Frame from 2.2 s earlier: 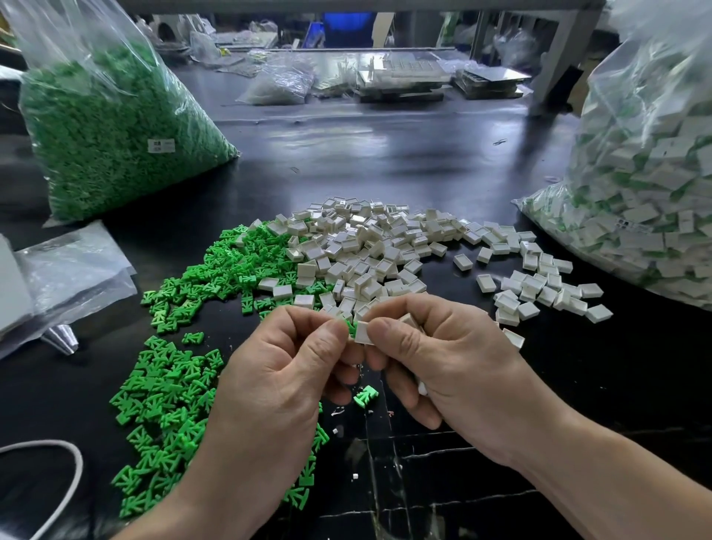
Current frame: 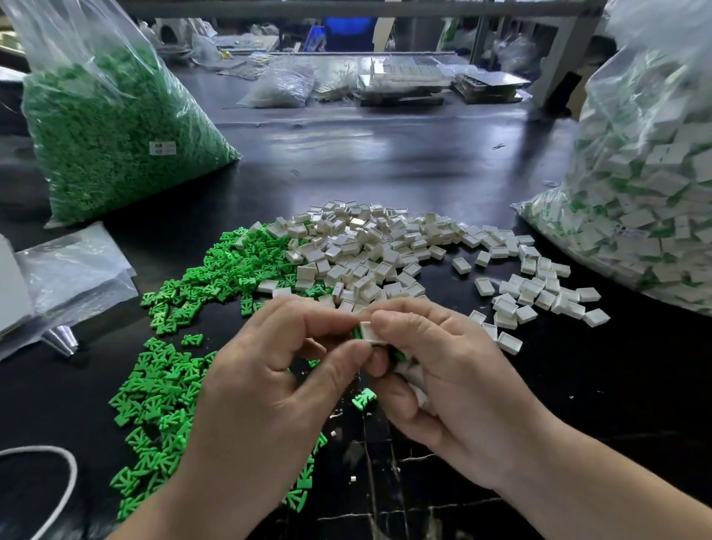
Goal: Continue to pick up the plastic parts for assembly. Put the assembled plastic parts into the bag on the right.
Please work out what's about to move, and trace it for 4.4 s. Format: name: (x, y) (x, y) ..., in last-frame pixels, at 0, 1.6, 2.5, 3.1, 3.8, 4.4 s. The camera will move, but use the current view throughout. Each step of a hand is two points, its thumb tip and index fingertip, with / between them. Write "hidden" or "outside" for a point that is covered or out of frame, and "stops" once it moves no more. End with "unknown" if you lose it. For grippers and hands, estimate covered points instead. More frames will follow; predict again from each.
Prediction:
white plastic cap: hidden hidden (369, 341) (377, 313) (371, 327) (366, 338)

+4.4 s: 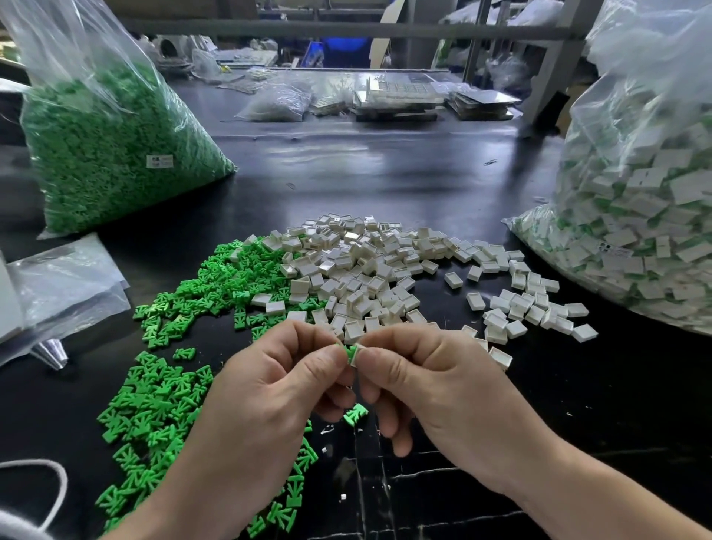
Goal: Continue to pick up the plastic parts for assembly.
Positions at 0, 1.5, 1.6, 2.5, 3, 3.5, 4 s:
green plastic clip: (350, 353) hidden hidden hidden hidden (436, 386) (424, 413)
white plastic cap: (357, 354) hidden hidden hidden hidden (424, 374) (415, 404)
green plastic clip: (356, 414) hidden hidden hidden (342, 357) (347, 360) (360, 357)
white plastic cap: hidden hidden hidden hidden hidden (381, 347) (371, 374)
right hand: (360, 362)/(349, 376) (283, 440)/(300, 485) (282, 433)/(301, 472) (389, 341)/(404, 330) (379, 336)/(380, 309) (381, 345)/(362, 329) (362, 398)/(358, 371)

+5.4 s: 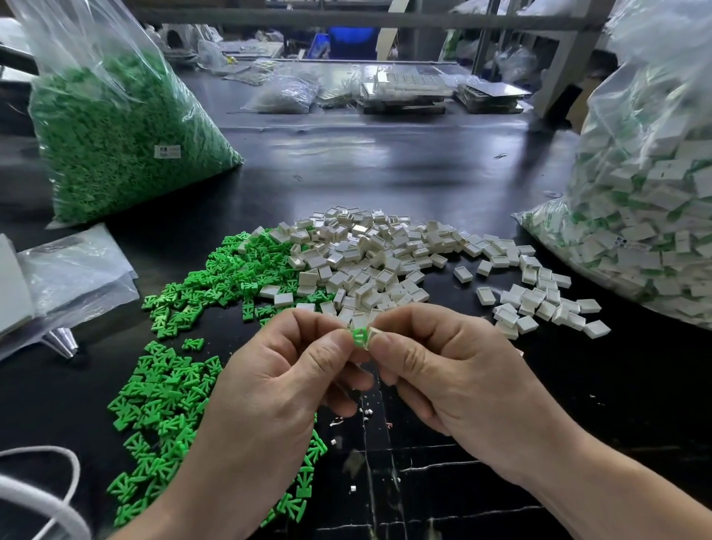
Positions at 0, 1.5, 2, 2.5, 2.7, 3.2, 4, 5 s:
green plastic clip: (360, 335) hidden hidden hidden (390, 350) hidden hidden hidden
green plastic clip: hidden hidden hidden hidden hidden hidden (303, 412) (361, 345)
white plastic cap: hidden hidden hidden hidden hidden hidden (390, 342) (368, 351)
left hand: (355, 334)/(358, 342) (354, 347)/(353, 368) unknown
right hand: (375, 342)/(363, 348) (356, 349)/(342, 367) (298, 420)/(303, 449) (289, 419)/(304, 458) (386, 363)/(392, 358) (391, 376)/(421, 373) (378, 356)/(379, 341) (369, 352)/(368, 355)

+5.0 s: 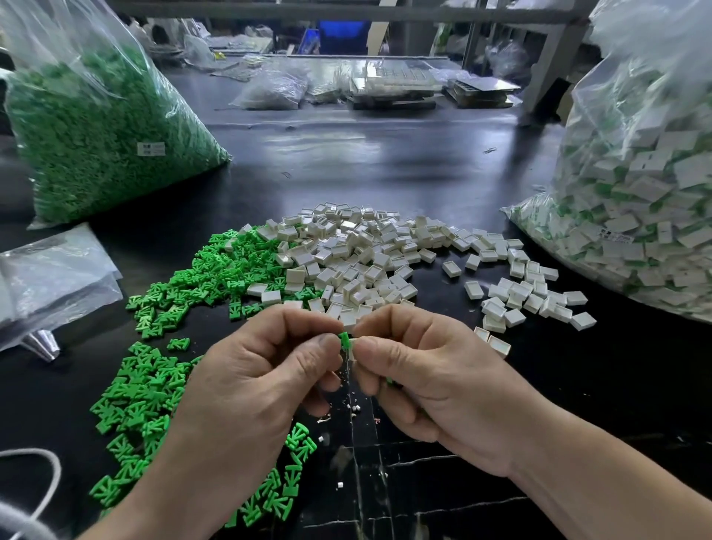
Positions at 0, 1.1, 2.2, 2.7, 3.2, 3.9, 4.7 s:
white plastic cap: hidden hidden hidden (415, 411) hidden hidden (434, 387)
white plastic cap: hidden hidden hidden (396, 384) hidden hidden (415, 365)
green plastic clip: (345, 341) (349, 375) (307, 388) (362, 363) hidden hidden hidden
white plastic cap: (353, 347) hidden hidden (376, 365) hidden hidden hidden
white plastic cap: hidden hidden hidden hidden (416, 362) (398, 358) (369, 333)
left hand: (339, 348)/(344, 335) (358, 369)/(369, 354) (329, 321)/(363, 333) (368, 373)/(362, 354) (296, 351)/(273, 323) (304, 364)/(272, 362) (329, 343)/(333, 329)
right hand: (353, 348)/(352, 351) (350, 369)/(348, 385) (298, 377)/(316, 400) (370, 362)/(373, 373) (393, 324)/(404, 323) (405, 346)/(384, 348) (374, 327)/(371, 345)

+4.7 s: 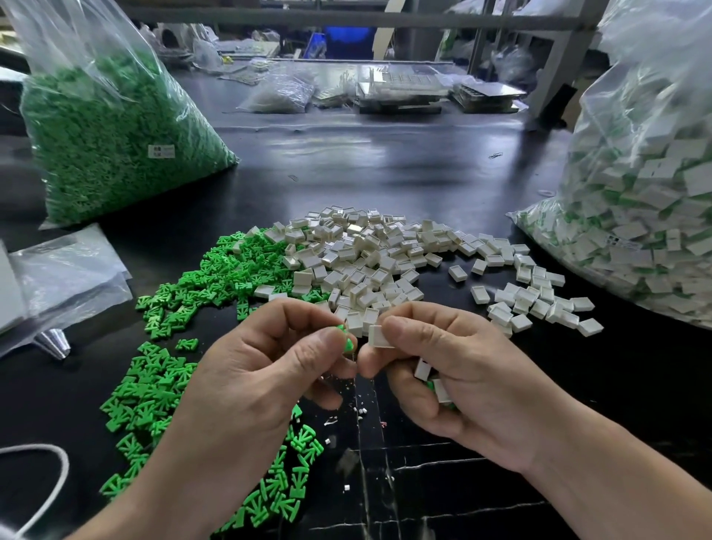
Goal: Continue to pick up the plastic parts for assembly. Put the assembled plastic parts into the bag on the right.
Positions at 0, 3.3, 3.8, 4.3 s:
green plastic clip: (347, 343) (379, 343) hidden hidden
white plastic cap: (379, 336) (396, 349) hidden hidden
left hand: (339, 346)/(342, 332) (351, 354)/(362, 319) (362, 339)/(372, 335) (390, 384)/(398, 366)
right hand: (383, 330)/(379, 348) (358, 360)/(348, 342) outside/(535, 64) outside

